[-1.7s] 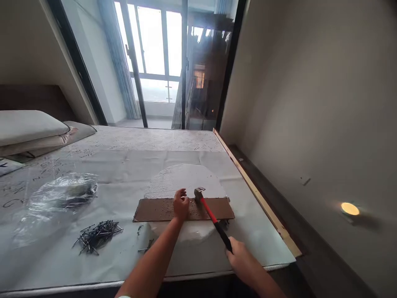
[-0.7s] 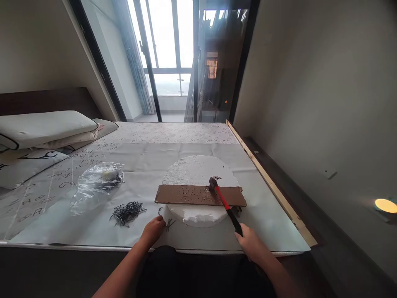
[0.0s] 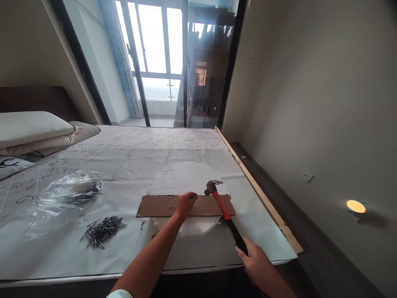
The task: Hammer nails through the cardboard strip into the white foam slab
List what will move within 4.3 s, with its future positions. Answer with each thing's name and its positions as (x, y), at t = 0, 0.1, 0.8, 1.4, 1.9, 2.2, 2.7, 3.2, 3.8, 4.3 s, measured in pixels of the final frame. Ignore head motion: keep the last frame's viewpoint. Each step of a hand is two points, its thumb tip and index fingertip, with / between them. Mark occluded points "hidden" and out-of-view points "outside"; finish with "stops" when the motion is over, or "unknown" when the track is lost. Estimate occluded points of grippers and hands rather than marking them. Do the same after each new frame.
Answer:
claw hammer with red and black handle: (227, 218) (227, 219) (223, 214) (221, 216) (218, 219) (221, 220) (226, 226) (230, 225) (231, 219) (231, 217)
small dark metal nail: hidden hidden hidden hidden hidden hidden hidden (148, 233) (201, 194) (202, 197)
left hand: (196, 197)/(198, 198) (199, 196)/(200, 196) (199, 197)/(201, 197) (198, 200)/(201, 201) (179, 196)/(183, 190) (147, 223)/(151, 220) (150, 241)/(151, 244) (150, 237)/(150, 239) (200, 194)/(202, 194) (202, 195)/(204, 196)
right hand: (237, 247)/(232, 245) (237, 248)/(233, 243) (236, 245)/(230, 241) (233, 243)/(231, 248) (232, 248)/(229, 249) (230, 249)/(228, 250) (234, 262)/(232, 264) (238, 259)/(234, 258) (241, 252)/(236, 249) (242, 247)/(236, 244)

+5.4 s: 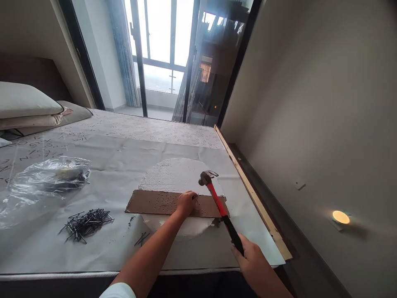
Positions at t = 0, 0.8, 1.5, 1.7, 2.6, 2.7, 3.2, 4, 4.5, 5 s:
claw hammer with red and black handle: (223, 214) (216, 223) (222, 229) (223, 231) (230, 223) (231, 222) (228, 222) (224, 216) (224, 216) (216, 225)
left hand: (196, 198)/(198, 198) (181, 196)/(185, 190) (142, 241)/(139, 244) (141, 239)/(139, 243) (201, 195)/(202, 194) (201, 194)/(202, 194) (200, 196)/(201, 196) (200, 198)/(202, 199) (198, 199)/(201, 196) (176, 198)/(182, 191)
right hand: (230, 246)/(227, 248) (227, 255)/(223, 256) (224, 264)/(225, 267) (226, 266)/(227, 270) (237, 259)/(233, 259) (238, 258)/(233, 255) (235, 257)/(230, 251) (234, 248)/(229, 242) (233, 249)/(228, 247) (229, 255)/(224, 254)

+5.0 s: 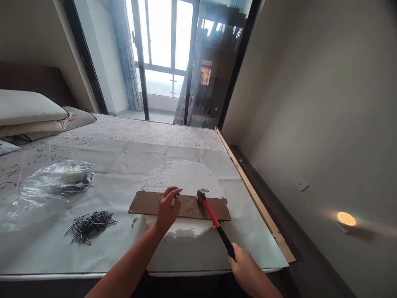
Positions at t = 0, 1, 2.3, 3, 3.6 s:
claw hammer with red and black handle: (217, 224) (228, 230) (234, 222) (228, 218) (229, 217)
left hand: (177, 198)/(183, 192) (141, 239)/(143, 241) (204, 195)/(206, 195) (205, 198)/(207, 199) (204, 198)/(206, 199)
right hand: (230, 254)/(225, 253) (232, 268)/(232, 270) (242, 255)/(236, 250) (240, 248)/(235, 241) (239, 247)/(233, 245)

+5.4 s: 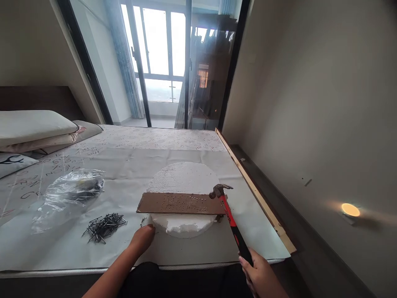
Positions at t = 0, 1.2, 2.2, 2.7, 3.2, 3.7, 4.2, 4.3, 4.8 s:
claw hammer with red and black handle: (233, 223) (233, 218) (234, 208) (232, 210) (225, 219) (185, 231) (173, 215) (172, 207) (174, 206)
left hand: (152, 235)/(153, 239) (207, 195)/(209, 196) (207, 197)/(209, 198) (199, 193)/(203, 188) (187, 221)/(190, 217) (196, 236)/(191, 236) (176, 215)/(175, 215) (177, 203)/(174, 204) (180, 202)/(176, 203)
right hand: (238, 255)/(236, 259) (243, 246)/(238, 242) (240, 236)/(237, 233) (240, 237)/(237, 235) (229, 249)/(227, 250) (179, 267)/(179, 264) (177, 267)/(178, 263) (181, 259)/(182, 259) (195, 239)/(195, 239)

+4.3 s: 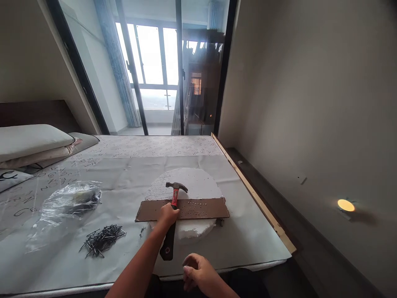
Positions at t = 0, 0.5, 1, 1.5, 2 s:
left hand: (176, 209)/(174, 211) (179, 208)/(176, 210) (195, 218)/(196, 222) (191, 219)/(192, 223) (192, 220)/(192, 223)
right hand: (182, 266)/(183, 267) (196, 244)/(196, 245) (196, 202)/(196, 205) (192, 203)/(193, 203) (183, 199)/(184, 196)

